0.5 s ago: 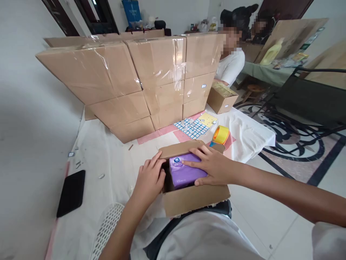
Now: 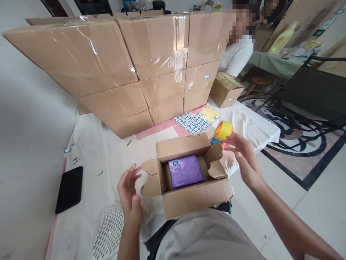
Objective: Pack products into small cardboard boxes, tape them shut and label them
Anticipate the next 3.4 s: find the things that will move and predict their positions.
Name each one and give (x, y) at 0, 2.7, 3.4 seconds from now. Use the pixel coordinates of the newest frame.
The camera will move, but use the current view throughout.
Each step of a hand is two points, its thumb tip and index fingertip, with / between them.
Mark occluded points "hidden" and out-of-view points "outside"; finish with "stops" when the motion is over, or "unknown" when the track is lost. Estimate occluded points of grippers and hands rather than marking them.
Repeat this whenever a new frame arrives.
small cardboard box with yellowish tape: (188, 177) (181, 154) (181, 152)
right hand: (233, 155)/(229, 135) (202, 139)/(196, 144) (231, 132)/(234, 132)

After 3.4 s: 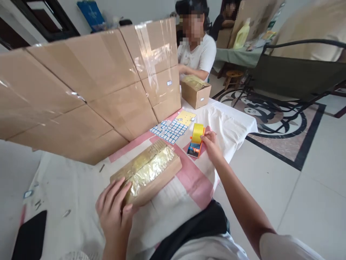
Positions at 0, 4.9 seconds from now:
left hand: (129, 205)/(130, 185) (191, 176)/(193, 184)
right hand: (202, 136)/(206, 135) (219, 132)/(205, 130)

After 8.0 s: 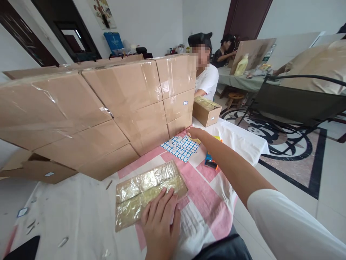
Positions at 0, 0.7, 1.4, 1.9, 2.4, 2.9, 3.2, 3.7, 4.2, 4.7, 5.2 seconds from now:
right hand: (186, 137)/(187, 134) (190, 155)/(189, 151) (182, 177)/(182, 171) (182, 181)/(179, 180) (184, 185)/(176, 179) (185, 183)/(178, 179) (185, 181)/(178, 179) (181, 181)/(179, 177) (180, 182)/(178, 177) (181, 180)/(180, 180) (180, 180)/(178, 179)

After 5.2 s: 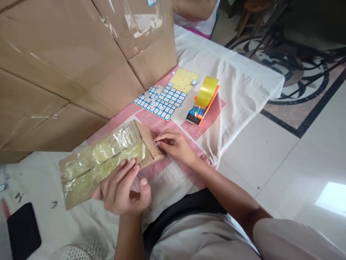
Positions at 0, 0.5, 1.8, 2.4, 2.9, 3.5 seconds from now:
small cardboard box with yellowish tape: (109, 162) (123, 156) (117, 157) (119, 157) (115, 152) (107, 158)
left hand: (143, 177)/(138, 167) (137, 177)/(132, 167) (139, 178)/(131, 171) (142, 177)/(132, 168) (141, 176)/(135, 163) (140, 178)/(137, 165)
right hand: (156, 143)/(153, 142) (163, 143)/(154, 143) (159, 145)/(147, 142) (160, 148)/(146, 144) (163, 148)/(152, 149) (156, 142)/(150, 142)

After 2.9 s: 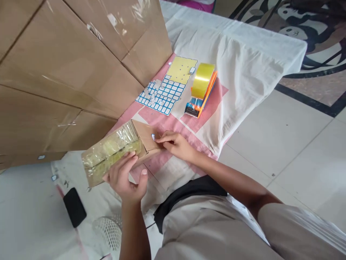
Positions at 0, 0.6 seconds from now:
small cardboard box with yellowish tape: (122, 150) (116, 156)
right hand: (165, 144)/(154, 145) (157, 139)/(152, 139)

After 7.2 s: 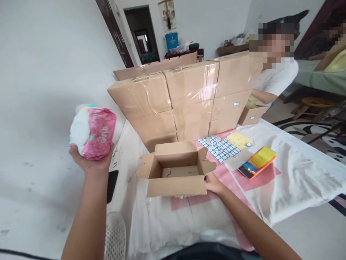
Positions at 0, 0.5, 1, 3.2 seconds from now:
pink and white wipes pack: (94, 132) (182, 171) hidden hidden
left hand: (77, 141)/(89, 133) (177, 164)/(176, 161) unknown
right hand: (195, 184)/(194, 176) (194, 188)/(198, 181) (196, 188)/(198, 181) (260, 165)/(258, 162)

